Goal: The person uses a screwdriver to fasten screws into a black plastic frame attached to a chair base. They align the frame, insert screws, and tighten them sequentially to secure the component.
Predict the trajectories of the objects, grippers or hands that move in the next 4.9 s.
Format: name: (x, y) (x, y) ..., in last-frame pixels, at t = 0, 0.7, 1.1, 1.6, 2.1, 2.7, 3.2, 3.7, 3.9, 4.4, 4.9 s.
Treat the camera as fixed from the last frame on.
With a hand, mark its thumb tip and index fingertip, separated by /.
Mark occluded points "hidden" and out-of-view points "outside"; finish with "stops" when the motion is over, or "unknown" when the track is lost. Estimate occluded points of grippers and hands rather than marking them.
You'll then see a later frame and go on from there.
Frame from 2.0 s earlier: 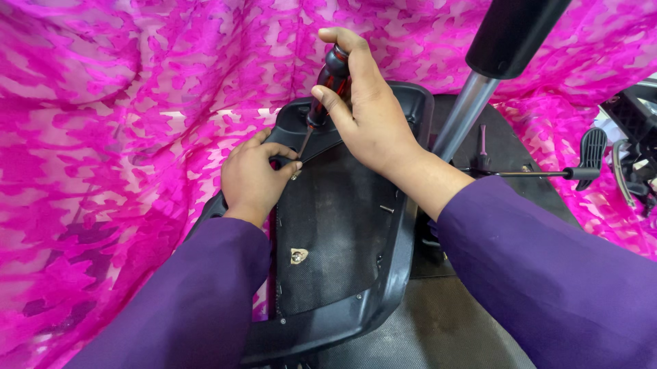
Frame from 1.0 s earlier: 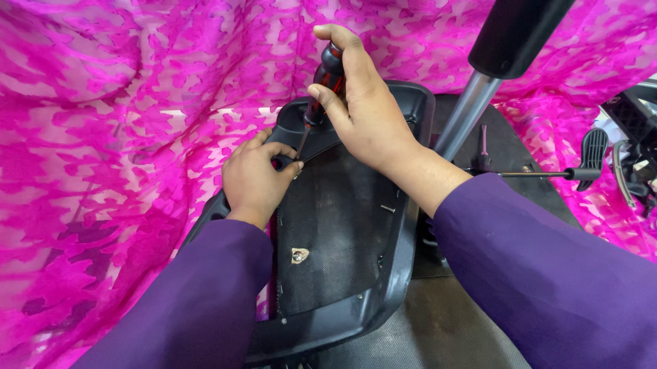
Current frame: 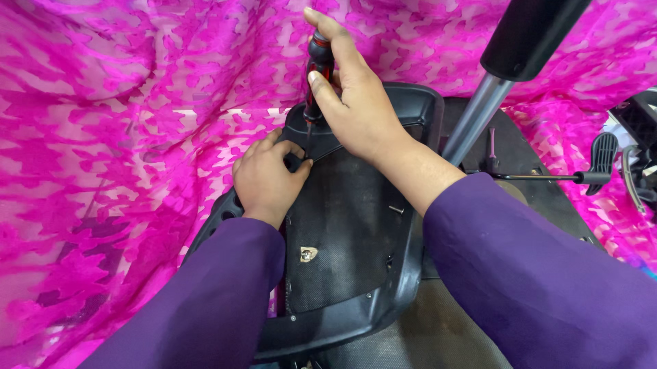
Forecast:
red and black screwdriver: (316, 82) (306, 80) (304, 76) (318, 87) (333, 88) (328, 87) (322, 94) (299, 86) (300, 85) (297, 84) (263, 79)
left hand: (308, 166)/(297, 157) (307, 165)/(297, 156) (307, 164)/(294, 158) (304, 164)/(303, 150) (302, 174)/(294, 155) (301, 173)/(291, 150) (302, 169)/(293, 156) (299, 165)/(291, 152) (297, 165)/(289, 153) (293, 166)/(284, 156) (299, 169)/(289, 157)
right hand: (304, 77)/(307, 4) (288, 82)/(297, 26) (300, 75)/(300, 20) (314, 97)/(327, 24) (330, 98)/(350, 35) (322, 96)/(341, 32) (319, 106)/(335, 45) (292, 105)/(308, 37) (299, 105)/(314, 41) (290, 101)/(307, 37) (262, 100)/(246, 29)

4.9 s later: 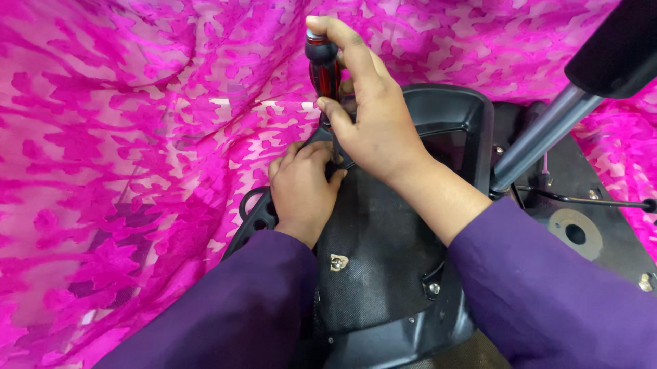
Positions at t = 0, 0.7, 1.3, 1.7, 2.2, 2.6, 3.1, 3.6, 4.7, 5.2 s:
red and black screwdriver: (326, 82) (354, 80) (329, 89) (344, 87) (326, 91) (332, 93) (342, 85) (331, 93) (339, 88) (325, 100)
black plastic frame with holes: (363, 230) (362, 230) (360, 231) (347, 229) (355, 231) (350, 232) (356, 232) (359, 230) (366, 229) (364, 228)
left hand: (343, 174)/(333, 161) (352, 167)/(331, 157) (355, 156)/(326, 129) (369, 146)/(340, 121) (367, 147)/(334, 122) (355, 134)/(321, 103) (353, 150)/(322, 95) (341, 178)/(315, 118) (348, 171)/(336, 146) (343, 162)/(331, 147)
right hand: (320, 103)/(319, 28) (345, 88)/(400, 7) (314, 108)/(332, 64) (325, 105)/(345, 61) (324, 115)/(331, 69) (323, 120)/(334, 98) (335, 111)/(342, 75) (318, 122)/(348, 47) (323, 114)/(355, 30) (313, 124)/(325, 53)

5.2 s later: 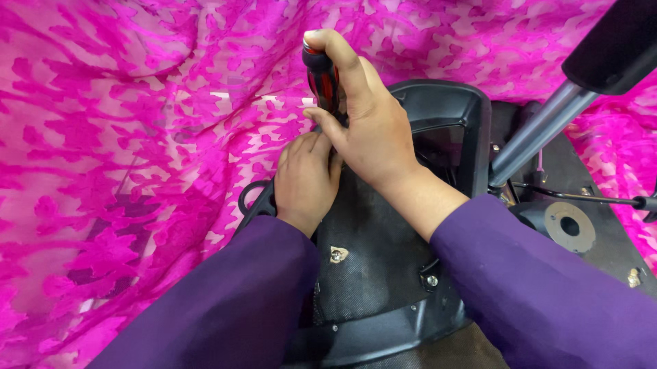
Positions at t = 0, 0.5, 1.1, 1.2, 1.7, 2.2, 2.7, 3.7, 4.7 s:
red and black screwdriver: (326, 89) (327, 81) (335, 69) (336, 67) (333, 90) (314, 90) (323, 87) (356, 106) (310, 141)
black plastic frame with holes: (362, 221) (361, 223) (362, 223) (362, 222) (340, 225) (339, 226) (342, 224) (334, 227) (334, 230)
left hand: (342, 155)/(330, 139) (339, 154)/(330, 148) (342, 152)/(335, 143) (342, 151)/(334, 137) (320, 165)/(319, 149) (319, 166)/(315, 152) (298, 171)/(281, 116) (255, 246)/(247, 216) (254, 225)/(241, 221)
right hand: (314, 115)/(329, 39) (315, 108)/(324, 22) (324, 83)/(337, 5) (323, 79)/(333, 3) (305, 103)/(334, 28) (295, 101)/(299, 21) (311, 99)/(317, 17) (336, 116)/(385, 39) (286, 156)/(336, 67)

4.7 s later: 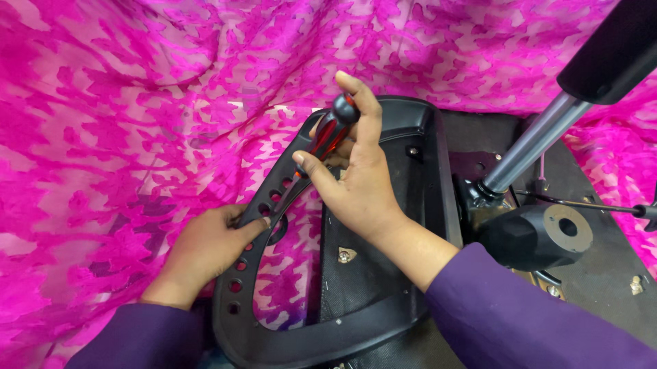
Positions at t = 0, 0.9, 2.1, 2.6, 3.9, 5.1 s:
red and black screwdriver: (321, 144) (298, 154) (308, 159) (311, 158) (298, 154) (303, 138)
black plastic frame with holes: (340, 232) (338, 232) (338, 232) (338, 233) (342, 232) (362, 222)
left hand: (264, 224)/(251, 221) (275, 231)/(264, 214) (276, 242)/(265, 212) (280, 247)/(265, 215) (237, 197)/(248, 191) (248, 181)/(277, 190)
right hand: (298, 157)/(347, 76) (274, 175)/(301, 89) (287, 178)/(322, 87) (287, 177)/(330, 88) (288, 166)/(336, 80) (284, 147)/(299, 72)

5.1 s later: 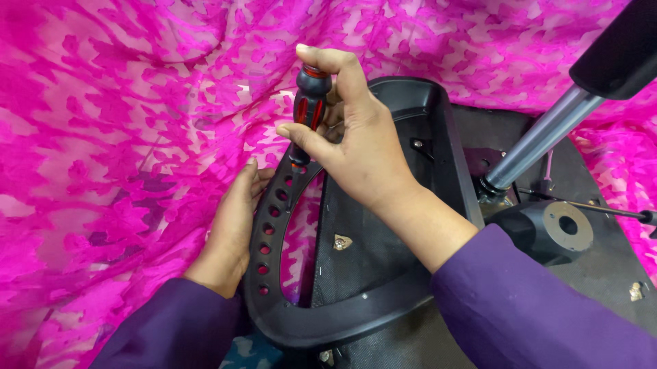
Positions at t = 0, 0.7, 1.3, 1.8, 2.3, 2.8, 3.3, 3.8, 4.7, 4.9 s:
red and black screwdriver: (306, 120) (301, 127) (298, 126) (300, 126) (302, 133) (287, 137) (291, 137) (281, 136) (290, 128) (290, 128)
left hand: (249, 164)/(278, 175) (280, 182)/(290, 180) (302, 214)/(297, 189) (307, 212)/(300, 205) (289, 220)/(288, 202) (287, 218)/(281, 207) (291, 227)/(283, 206) (291, 228)/(280, 205) (294, 222)/(275, 203) (298, 218)/(277, 203)
right hand: (287, 128)/(306, 52) (282, 122)/(292, 61) (294, 119)/(295, 57) (284, 112)/(300, 58) (282, 118)/(307, 66) (278, 120)/(274, 63) (261, 125)/(289, 73) (261, 119)/(271, 73) (284, 136)/(296, 79) (273, 133)/(290, 71)

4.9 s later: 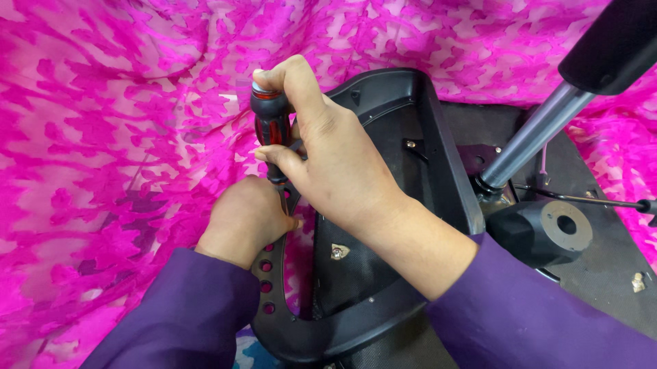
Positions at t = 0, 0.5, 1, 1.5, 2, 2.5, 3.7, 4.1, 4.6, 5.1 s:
red and black screwdriver: (274, 141) (276, 138) (276, 137) (277, 137) (272, 139) (264, 139) (293, 137) (263, 148) (274, 140) (266, 144)
right hand: (257, 147)/(269, 83) (264, 145)/(269, 69) (276, 149)/(279, 83) (269, 149)/(271, 70) (274, 152)/(267, 75) (254, 151)/(248, 78) (273, 138)/(296, 76) (251, 149)/(238, 80) (252, 141)/(246, 74) (243, 137)/(232, 78)

